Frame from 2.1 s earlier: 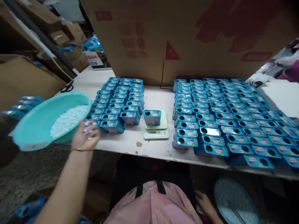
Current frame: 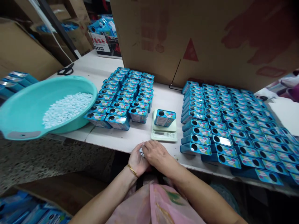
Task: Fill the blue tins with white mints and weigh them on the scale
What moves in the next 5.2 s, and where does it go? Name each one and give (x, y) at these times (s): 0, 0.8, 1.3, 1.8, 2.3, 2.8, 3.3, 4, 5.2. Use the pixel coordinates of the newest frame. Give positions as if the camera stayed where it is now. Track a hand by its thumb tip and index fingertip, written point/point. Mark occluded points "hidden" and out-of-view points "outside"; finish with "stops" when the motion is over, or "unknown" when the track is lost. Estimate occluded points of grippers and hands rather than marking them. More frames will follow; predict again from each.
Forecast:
blue mint tin: (165, 117) (165, 117) (165, 117) (165, 117) (165, 117) (136, 119) stops
blue mint tin: (197, 149) (197, 149) (197, 149) (197, 149) (197, 149) (197, 149) (197, 149) (195, 148) (169, 117)
handful of white mints: (145, 148) (143, 149) (143, 160) (148, 159) (150, 157) (134, 159) (139, 159) (140, 162) (144, 164)
right hand: (148, 153)/(144, 150) (165, 113)/(159, 110) (147, 166)/(142, 159) (153, 163)/(148, 160) (164, 138)/(160, 128) (141, 123)/(138, 118) (197, 155)/(196, 146) (203, 153)/(199, 145) (152, 172)/(147, 166)

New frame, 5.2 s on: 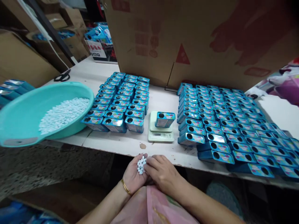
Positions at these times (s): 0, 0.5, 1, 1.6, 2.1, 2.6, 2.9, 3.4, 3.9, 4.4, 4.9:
blue mint tin: (165, 119) (165, 119) (165, 119) (165, 119) (165, 119) (165, 119) (165, 119) (163, 99) (153, 83) stops
blue mint tin: (192, 139) (192, 139) (192, 139) (192, 139) (192, 139) (192, 139) (192, 139) (192, 139) (192, 139) (187, 137) (161, 120)
handful of white mints: (142, 165) (122, 153) (72, 122) (146, 158) (146, 149) (144, 158) (143, 165) (131, 160) (127, 157) (136, 160) (137, 166)
left hand: (144, 155)/(145, 155) (130, 147)/(131, 148) (79, 118)/(80, 118) (149, 148)/(151, 146) (147, 141)/(149, 140) unknown
right hand: (149, 172)/(144, 167) (167, 162)/(160, 155) (171, 141)/(167, 133) (153, 158)/(147, 153) (165, 116)/(160, 114) (147, 174)/(141, 173) (171, 124)/(170, 111) (166, 100)/(164, 93) (159, 83)/(156, 78) (193, 142)/(190, 141) (168, 118)/(162, 119)

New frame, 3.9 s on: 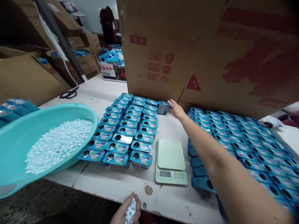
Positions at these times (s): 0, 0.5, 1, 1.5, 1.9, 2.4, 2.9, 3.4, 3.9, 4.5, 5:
blue mint tin: (203, 185) (211, 187) (178, 161) (179, 158) (179, 158) (179, 158) (172, 177) (173, 177) (176, 175) (179, 165) (178, 152)
handful of white mints: (131, 211) (143, 222) outside outside outside (150, 219) (154, 189) (154, 192) (154, 193) (154, 192) (142, 208)
left hand: (136, 194)/(137, 199) (149, 205)/(150, 207) (150, 215)/(152, 217) (159, 216)/(165, 217) (158, 213)/(162, 213) (151, 202)/(156, 200) (153, 176)/(156, 174) (154, 177)/(158, 174) (155, 178)/(159, 175) (154, 179)/(158, 176) (145, 194)/(147, 189)
right hand: (170, 108)/(167, 101) (220, 196)/(215, 193) (187, 160)/(178, 159) outside (203, 197)/(195, 185) (191, 166)/(190, 150) (185, 190)/(174, 175) (185, 187)/(176, 174) (187, 186)/(178, 171) (186, 176)/(184, 162) (200, 166)/(202, 148)

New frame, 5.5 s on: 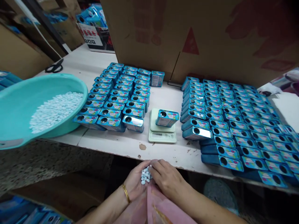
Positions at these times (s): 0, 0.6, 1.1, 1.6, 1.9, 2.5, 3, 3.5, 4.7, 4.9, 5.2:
blue mint tin: (167, 118) (167, 118) (167, 118) (167, 118) (167, 118) (167, 118) (167, 117) (165, 112) (157, 82) stops
blue mint tin: (198, 133) (198, 133) (198, 133) (198, 133) (198, 133) (198, 133) (198, 133) (198, 133) (181, 130) (164, 121) (167, 119)
handful of white mints: (146, 175) (149, 168) (152, 167) (152, 163) (151, 162) (133, 167) (128, 170) (115, 173) (126, 181) (126, 183) (128, 180)
left hand: (151, 161)/(155, 162) (153, 158)/(157, 157) (156, 157)/(160, 157) (155, 154)/(159, 153) (153, 154)/(157, 153) (136, 159)/(140, 157) (132, 162)/(136, 160) (120, 164)/(123, 161) (132, 170)/(134, 166) (131, 173)/(134, 169) (130, 170)/(134, 166)
right hand: (154, 176)/(149, 169) (158, 172)/(154, 166) (161, 172)/(156, 165) (163, 167)/(160, 169) (176, 130)/(170, 129) (192, 128)/(190, 120) (174, 131)/(177, 113) (169, 111)/(167, 103) (187, 133)/(187, 133) (168, 121)/(167, 122) (177, 124)/(174, 117)

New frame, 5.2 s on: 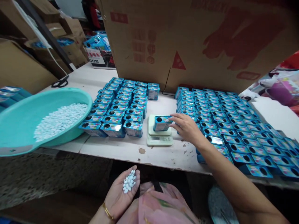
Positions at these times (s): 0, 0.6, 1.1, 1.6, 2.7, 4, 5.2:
handful of white mints: (129, 181) (130, 172) (134, 166) (146, 162) (145, 172) (138, 173) (130, 172)
left hand: (132, 172)/(134, 167) (133, 164)/(136, 160) (134, 159)/(138, 155) (147, 152)/(149, 151) (147, 159)/(149, 159) (140, 162)/(146, 159) (129, 162)/(137, 157)
right hand: (171, 125)/(168, 120) (172, 128)/(172, 114) (158, 137)/(153, 129) (153, 158)/(150, 157) (154, 172)/(148, 167) (178, 133)/(180, 121) (184, 123)/(183, 121)

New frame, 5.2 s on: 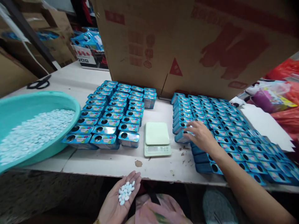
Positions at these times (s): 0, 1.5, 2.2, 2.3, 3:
blue mint tin: (185, 135) (161, 134) stops
handful of white mints: (126, 192) (143, 195) (144, 181) (144, 181) (148, 159)
left hand: (125, 179)/(134, 172) (146, 177)/(150, 178) (144, 169)/(151, 163) (145, 168)/(152, 162) (148, 148)/(153, 143)
right hand: (184, 132)/(182, 130) (152, 192)/(148, 190) (157, 177)/(151, 172) (154, 178)/(148, 174) (161, 151)/(157, 152)

